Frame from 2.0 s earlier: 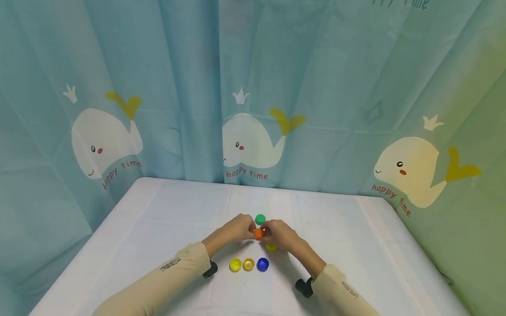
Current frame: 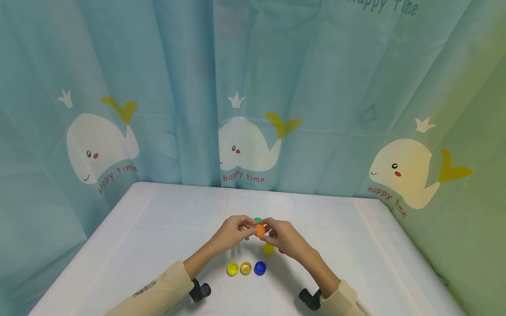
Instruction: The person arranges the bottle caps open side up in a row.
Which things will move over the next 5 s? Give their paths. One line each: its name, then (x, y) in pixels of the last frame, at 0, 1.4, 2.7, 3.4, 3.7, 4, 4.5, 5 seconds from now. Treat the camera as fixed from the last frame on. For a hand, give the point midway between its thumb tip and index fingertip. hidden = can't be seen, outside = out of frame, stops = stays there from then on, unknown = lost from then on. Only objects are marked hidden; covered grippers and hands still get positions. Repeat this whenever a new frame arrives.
orange bottle cap: (260, 230) (268, 233) (268, 237) (271, 251) (274, 257) (275, 261) stops
left hand: (257, 229) (264, 234) (266, 241) (268, 251) (266, 256) (266, 258) (265, 261) (266, 262)
right hand: (259, 234) (267, 236) (267, 240) (272, 254) (275, 262) (276, 266) stops

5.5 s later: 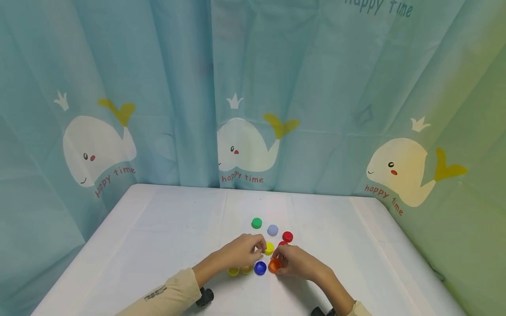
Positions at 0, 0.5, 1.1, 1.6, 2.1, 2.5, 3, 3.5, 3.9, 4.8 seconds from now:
left hand: (264, 254) (254, 234) (248, 224) stops
right hand: (275, 270) (277, 248) (271, 232) (266, 224) (261, 223) (259, 226) (259, 226) (257, 227) (256, 226) (249, 228)

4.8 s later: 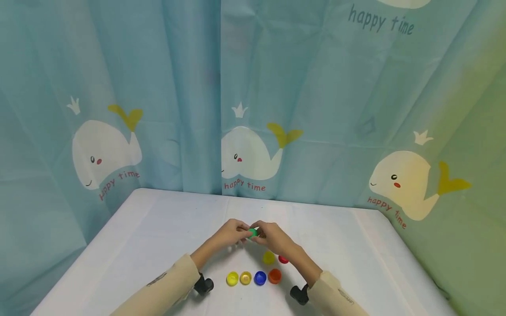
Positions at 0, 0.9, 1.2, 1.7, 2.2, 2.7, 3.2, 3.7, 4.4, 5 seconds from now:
green bottle cap: (253, 233) (259, 236) (259, 236) (261, 238) (265, 243) (270, 254) (275, 255) (277, 257) (282, 259) (289, 265)
left hand: (252, 233) (256, 237) (256, 240) (260, 240) (264, 245) (267, 253) (272, 257) (274, 258) (279, 260) (280, 262)
right hand: (250, 236) (259, 240) (258, 242) (262, 247) (264, 243) (270, 256) (274, 260) (277, 261) (282, 263) (289, 270)

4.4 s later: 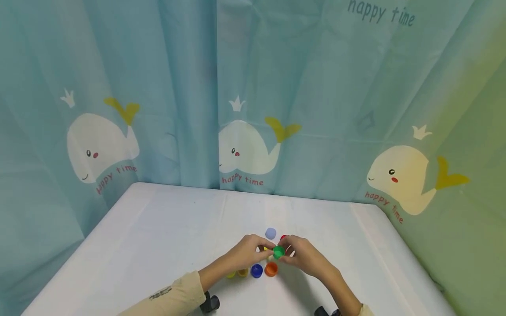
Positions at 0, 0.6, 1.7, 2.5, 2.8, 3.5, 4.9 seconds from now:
green bottle cap: (278, 252) (285, 258) (285, 268) stops
left hand: (275, 253) (277, 255) (278, 266) (278, 266) (278, 264) (254, 247) (257, 254)
right hand: (278, 256) (286, 264) (285, 273) (285, 273) (285, 272) (277, 253) (267, 255)

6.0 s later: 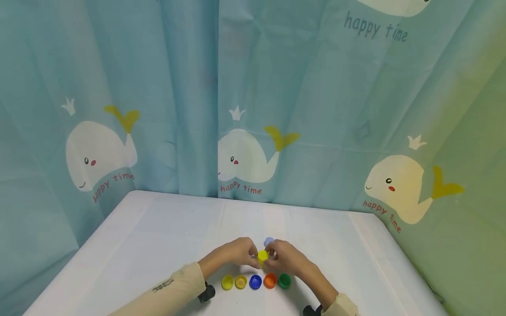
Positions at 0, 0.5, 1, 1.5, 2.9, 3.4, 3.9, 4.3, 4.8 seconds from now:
yellow bottle cap: (263, 255) (264, 251) (265, 247) (270, 245) (275, 241) (280, 243) (285, 245) (287, 251) (290, 257)
left hand: (259, 265) (264, 255) (269, 248) (273, 243) (275, 242) (278, 244) (280, 240) (280, 245) (280, 255)
right hand: (265, 261) (264, 257) (266, 251) (273, 247) (277, 244) (280, 245) (284, 248) (286, 253) (288, 258)

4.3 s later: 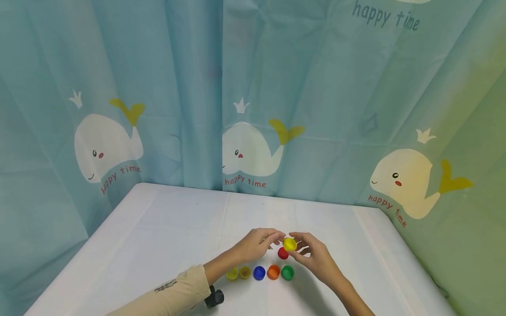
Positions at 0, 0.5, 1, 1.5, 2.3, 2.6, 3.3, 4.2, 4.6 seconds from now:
yellow bottle cap: (290, 244) (293, 250) (297, 255) (300, 264) (302, 272) stops
left hand: (283, 237) (283, 247) (290, 252) (291, 260) (295, 270) (295, 272) (280, 257) (266, 230) (270, 230)
right hand: (289, 246) (292, 250) (296, 257) (299, 266) (303, 275) (302, 277) (300, 271) (286, 234) (280, 235)

